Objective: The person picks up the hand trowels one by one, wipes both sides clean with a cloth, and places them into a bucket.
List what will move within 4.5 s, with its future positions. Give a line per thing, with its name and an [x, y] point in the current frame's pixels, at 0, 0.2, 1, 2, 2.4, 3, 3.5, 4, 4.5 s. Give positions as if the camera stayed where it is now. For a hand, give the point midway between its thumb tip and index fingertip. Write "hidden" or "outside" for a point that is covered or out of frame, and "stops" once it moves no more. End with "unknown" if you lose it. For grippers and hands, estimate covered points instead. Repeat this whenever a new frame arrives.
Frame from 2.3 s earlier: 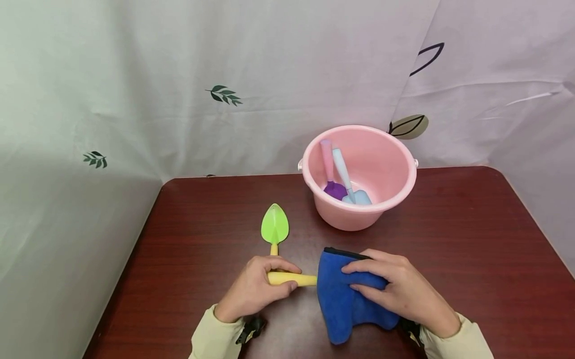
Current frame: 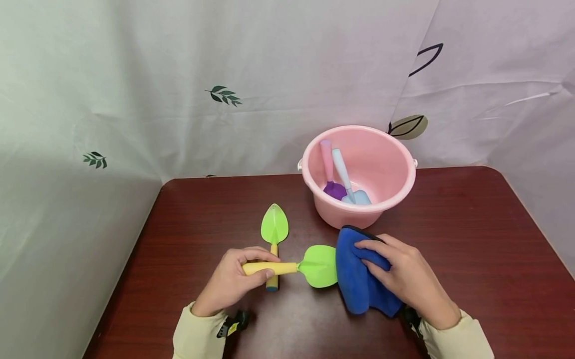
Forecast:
green trowel with yellow handle: [299, 267] [292, 260] [307, 260] [321, 277] [317, 276] [302, 275] [287, 277] [262, 256] [264, 210]
blue cloth with black trim: [367, 271] [366, 271] [355, 282] [358, 283] [361, 281] [364, 278] [365, 276] stops
left hand: [272, 272] [267, 266] [283, 267] [299, 281] [292, 279] [276, 277] [260, 277] [231, 262] [227, 220]
right hand: [358, 258] [358, 259] [348, 277] [350, 271] [353, 266] stops

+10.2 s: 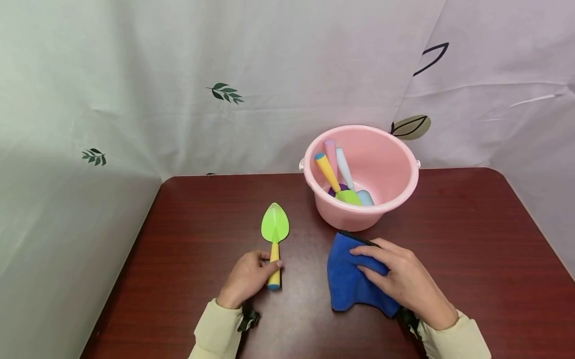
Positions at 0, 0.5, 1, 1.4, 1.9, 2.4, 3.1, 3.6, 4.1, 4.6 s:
green trowel with yellow handle: [275, 243] [269, 238] [266, 239] [275, 255] [292, 266] [313, 269] [318, 271] [321, 269] [314, 264] [294, 251]
left hand: [274, 265] [265, 258] [257, 262] [260, 278] [271, 284] [288, 282] [297, 277] [296, 276] [287, 272] [267, 258]
right hand: [354, 265] [354, 265] [354, 265] [355, 265] [352, 272] [349, 277] [346, 273] [349, 267] [355, 262] [362, 255]

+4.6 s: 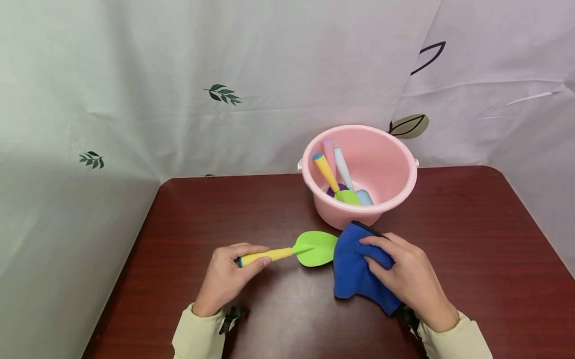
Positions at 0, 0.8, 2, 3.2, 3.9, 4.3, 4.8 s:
green trowel with yellow handle: [293, 251] [308, 255] [310, 262] [288, 240] [295, 239] [304, 244] [317, 255]
blue cloth with black trim: [367, 267] [357, 275] [362, 271] [362, 269] [359, 279] [357, 282] [354, 285]
left hand: [266, 259] [283, 262] [284, 268] [256, 247] [264, 246] [272, 251] [290, 260]
right hand: [361, 255] [351, 268] [355, 262] [356, 263] [352, 274] [350, 278] [347, 281]

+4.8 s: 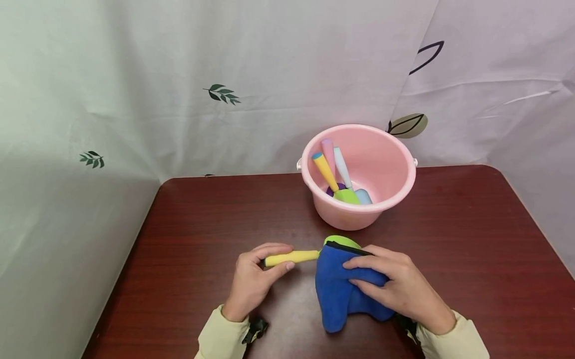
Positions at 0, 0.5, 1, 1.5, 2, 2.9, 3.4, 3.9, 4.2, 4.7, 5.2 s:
green trowel with yellow handle: [316, 254] [317, 262] [315, 257] [302, 248] [295, 240] [320, 264] [319, 262] [304, 257] [286, 248] [258, 224] [283, 169]
blue cloth with black trim: [352, 284] [353, 283] [361, 275] [368, 263] [359, 272] [356, 279] [360, 275] [368, 267] [368, 264] [366, 262] [383, 259]
left hand: [289, 259] [294, 268] [281, 263] [265, 256] [262, 249] [294, 272] [283, 270] [267, 264] [249, 257] [215, 236] [237, 179]
right hand: [346, 280] [345, 274] [354, 261] [363, 251] [353, 268] [349, 269] [355, 262] [361, 253] [363, 252] [360, 252] [388, 244]

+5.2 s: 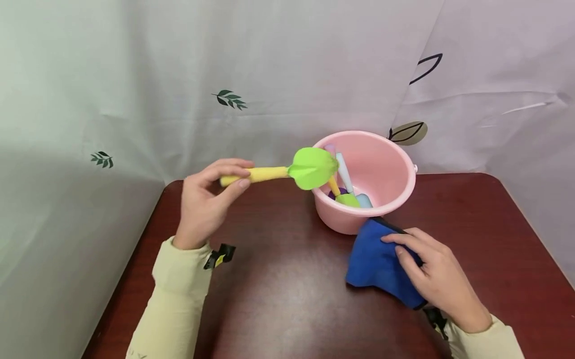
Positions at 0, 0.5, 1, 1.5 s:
green trowel with yellow handle: [287, 172] [318, 174] [330, 191] hidden
blue cloth with black trim: [384, 261] [429, 234] [431, 205] hidden
left hand: [244, 180] [293, 166] [315, 175] unknown
right hand: [389, 247] [449, 213] [445, 200] unknown

